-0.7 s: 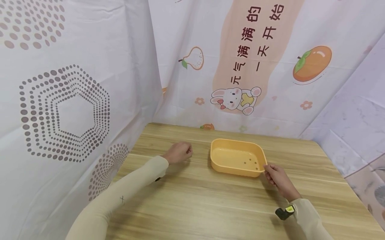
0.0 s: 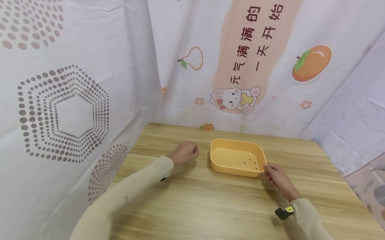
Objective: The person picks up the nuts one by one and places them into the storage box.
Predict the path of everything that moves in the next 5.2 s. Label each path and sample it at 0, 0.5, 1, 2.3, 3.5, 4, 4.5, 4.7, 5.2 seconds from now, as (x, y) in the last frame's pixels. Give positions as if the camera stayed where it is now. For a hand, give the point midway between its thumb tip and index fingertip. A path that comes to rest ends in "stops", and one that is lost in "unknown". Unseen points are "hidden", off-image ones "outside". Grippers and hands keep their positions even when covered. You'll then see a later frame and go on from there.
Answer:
small metal nut: (199, 153) (203, 153) (208, 154) (212, 155) (254, 166) stops
left hand: (196, 154) (201, 155) (206, 157) (211, 158) (210, 158) (201, 154) (187, 153) (182, 153) (178, 155)

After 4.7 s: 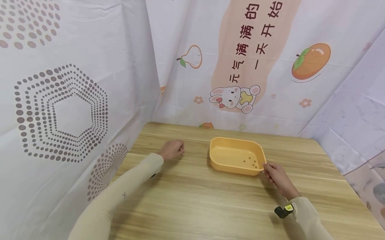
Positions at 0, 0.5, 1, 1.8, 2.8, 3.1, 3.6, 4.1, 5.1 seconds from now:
small metal nut: hidden hidden hidden hidden hidden hidden hidden (180, 150) (189, 149)

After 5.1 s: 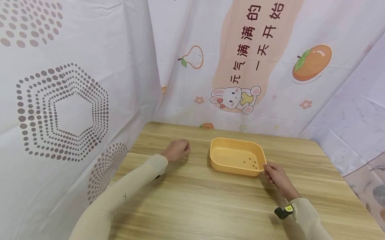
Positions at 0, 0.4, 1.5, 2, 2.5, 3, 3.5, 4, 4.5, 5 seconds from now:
small metal nut: (189, 149) (193, 149) (203, 150) (207, 150) (210, 152) (212, 153) (212, 154) (244, 167) stops
left hand: (187, 151) (191, 151) (201, 152) (206, 153) (208, 155) (211, 155) (211, 156) (210, 155) (199, 153) (186, 152)

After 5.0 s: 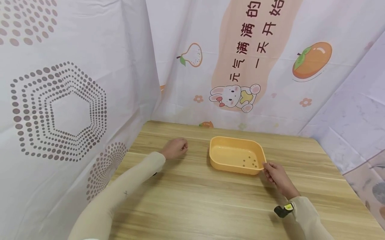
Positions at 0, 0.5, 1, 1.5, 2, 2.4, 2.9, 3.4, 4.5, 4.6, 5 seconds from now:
small metal nut: hidden hidden hidden hidden hidden hidden (179, 151) (177, 148) (177, 143) (178, 143) (184, 144)
left hand: (185, 151) (175, 152) (175, 153) (179, 155) (179, 155) (178, 155) (178, 154) (173, 149) (174, 144) (176, 145) (182, 145)

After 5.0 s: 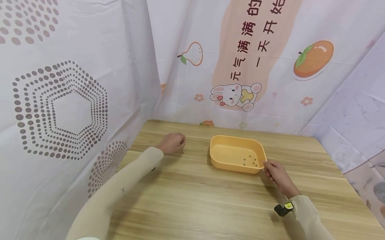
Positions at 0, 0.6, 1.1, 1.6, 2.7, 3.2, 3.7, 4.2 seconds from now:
small metal nut: (185, 143) (191, 144) (196, 144) (201, 146) (211, 148) (212, 149) (212, 149) (240, 163)
left hand: (182, 144) (189, 145) (193, 145) (199, 146) (209, 150) stops

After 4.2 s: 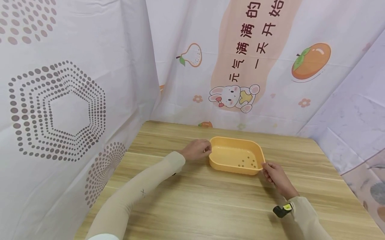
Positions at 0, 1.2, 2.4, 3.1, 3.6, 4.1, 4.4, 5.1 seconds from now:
small metal nut: hidden hidden hidden hidden (173, 153) (173, 152) (174, 151) (179, 146)
left hand: (209, 153) (176, 151) (171, 154) (171, 154) (170, 154) (170, 154) (170, 153) (176, 148)

